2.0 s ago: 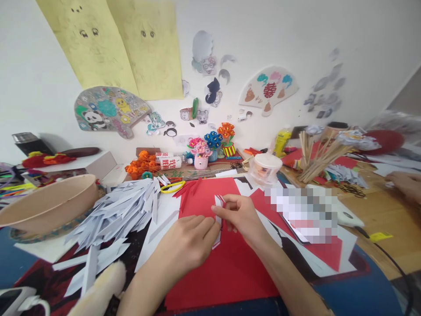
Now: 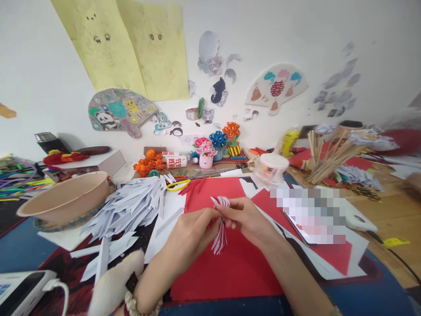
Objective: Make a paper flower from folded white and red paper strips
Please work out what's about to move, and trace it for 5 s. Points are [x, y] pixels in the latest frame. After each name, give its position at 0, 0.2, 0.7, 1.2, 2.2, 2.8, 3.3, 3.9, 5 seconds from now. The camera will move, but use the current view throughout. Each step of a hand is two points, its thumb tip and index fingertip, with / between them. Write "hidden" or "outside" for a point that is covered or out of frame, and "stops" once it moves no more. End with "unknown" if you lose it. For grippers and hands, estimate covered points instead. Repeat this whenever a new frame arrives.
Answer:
tied bundle of folded white and red paper strips: [222, 221] [221, 220] [219, 200] [211, 198] [211, 199] [210, 199] [196, 188] [201, 195] [199, 201]
left hand: [217, 222]/[220, 224] [216, 220]/[220, 223] [208, 205]/[204, 205] [206, 205]/[208, 202] [207, 201]/[208, 205] [200, 198]/[193, 196] [184, 193]/[190, 191] [200, 205]/[200, 203] [193, 210]/[197, 207]
right hand: [216, 207]/[219, 218] [217, 206]/[218, 215] [226, 191]/[229, 195] [208, 214]/[208, 202] [213, 207]/[208, 202] [213, 209]/[212, 195] [199, 188]/[199, 186] [200, 189]/[193, 193] [198, 206]/[193, 213]

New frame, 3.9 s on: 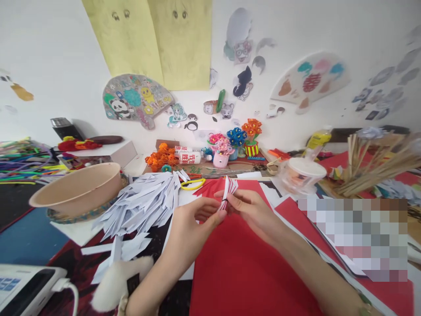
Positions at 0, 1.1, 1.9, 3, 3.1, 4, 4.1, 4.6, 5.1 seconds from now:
tied bundle of folded white and red paper strips: [226, 199] [223, 207] [226, 202] [228, 203] [228, 203] [230, 199] [229, 200] [231, 210] [231, 211]
left hand: [224, 212]/[223, 208] [216, 217]/[221, 214] [222, 212]/[222, 211] [225, 218]/[225, 208] [223, 218]/[225, 207] [223, 215]/[223, 207] [222, 215]/[222, 206] [204, 209]/[217, 205] [209, 203]/[208, 196]
right hand: [226, 193]/[214, 195] [223, 213]/[215, 220] [224, 210]/[213, 205] [226, 211]/[214, 204] [226, 211]/[214, 203] [229, 209]/[216, 193] [228, 209]/[217, 192] [237, 198]/[217, 206] [225, 220]/[218, 215]

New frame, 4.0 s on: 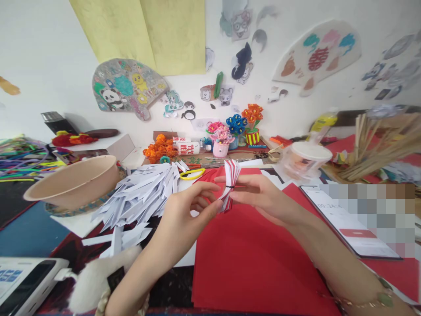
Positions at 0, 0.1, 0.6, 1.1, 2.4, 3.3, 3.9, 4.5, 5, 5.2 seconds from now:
tied bundle of folded white and red paper strips: [230, 186] [228, 187] [230, 197] [231, 198] [230, 199] [231, 194] [226, 200] [228, 193] [227, 194] [225, 198]
left hand: [222, 202]/[222, 194] [221, 203]/[222, 193] [202, 197]/[216, 192] [207, 190]/[206, 183] [218, 202]/[214, 202] [212, 196]/[209, 192] [221, 205]/[227, 201] [216, 201]/[228, 195] [212, 198]/[222, 195] [211, 197]/[222, 199]
right hand: [228, 195]/[215, 180] [228, 196]/[215, 179] [236, 184]/[216, 193] [224, 206]/[217, 203] [227, 206]/[218, 205] [228, 199]/[214, 192] [225, 204]/[213, 200] [225, 196]/[218, 191] [223, 196]/[214, 197] [222, 197]/[213, 191]

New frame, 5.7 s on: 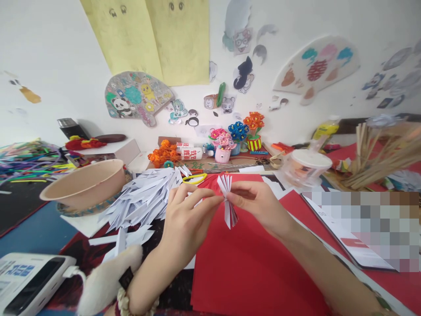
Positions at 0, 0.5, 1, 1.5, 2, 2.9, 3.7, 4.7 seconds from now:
tied bundle of folded white and red paper strips: [227, 199] [231, 196] [230, 194] [230, 194] [227, 197] [227, 197] [235, 196] [226, 203]
left hand: [214, 203]/[224, 200] [221, 208]/[229, 203] [217, 205]/[222, 201] [217, 205]/[223, 204] [210, 198]/[213, 186] [207, 195]/[207, 190] [209, 197]/[209, 196] [206, 195]/[209, 193]
right hand: [223, 195]/[217, 193] [228, 188]/[227, 187] [229, 186]/[227, 187] [228, 187]/[224, 189] [224, 191]/[222, 187] [225, 191]/[214, 190] [233, 183]/[219, 194] [221, 210]/[218, 209]

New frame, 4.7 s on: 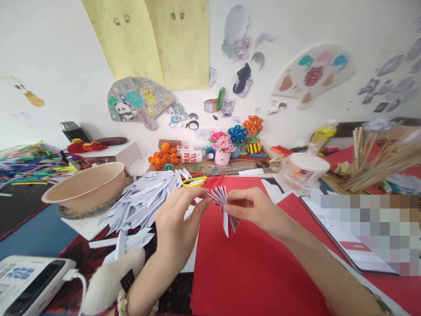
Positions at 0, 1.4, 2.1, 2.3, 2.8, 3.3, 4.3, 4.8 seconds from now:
tied bundle of folded white and red paper strips: [226, 206] [223, 206] [223, 212] [223, 213] [222, 215] [223, 218] [226, 214] [226, 213]
right hand: [221, 212]/[218, 212] [219, 206]/[225, 222] [216, 211]/[211, 203] [217, 213]/[211, 203] [216, 215]/[213, 209] [215, 219]/[212, 210] [220, 215]/[213, 201] [220, 212]/[214, 201]

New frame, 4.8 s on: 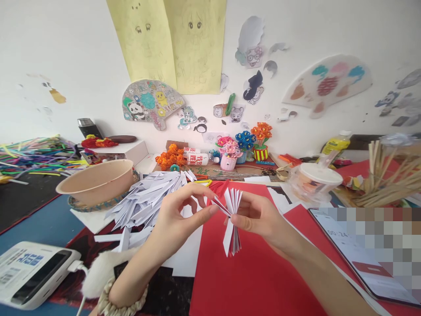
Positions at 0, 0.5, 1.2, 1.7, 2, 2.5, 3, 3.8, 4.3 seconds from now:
tied bundle of folded white and red paper strips: [233, 218] [235, 211] [233, 218] [234, 218] [234, 218] [235, 216] [238, 225] [239, 235] [232, 233]
left hand: [216, 205]/[215, 202] [223, 215]/[232, 214] [226, 212]/[221, 188] [223, 211]/[222, 200] [224, 210]/[222, 197] [216, 204]/[216, 204] [219, 209]/[220, 210] [219, 214]/[223, 223] [225, 225]/[225, 228]
right hand: [227, 216]/[221, 205] [230, 207]/[222, 194] [228, 218]/[218, 209] [229, 217]/[217, 203] [228, 218]/[216, 203] [227, 214]/[218, 212] [228, 228]/[227, 233] [231, 240]/[230, 249] [227, 238]/[229, 248]

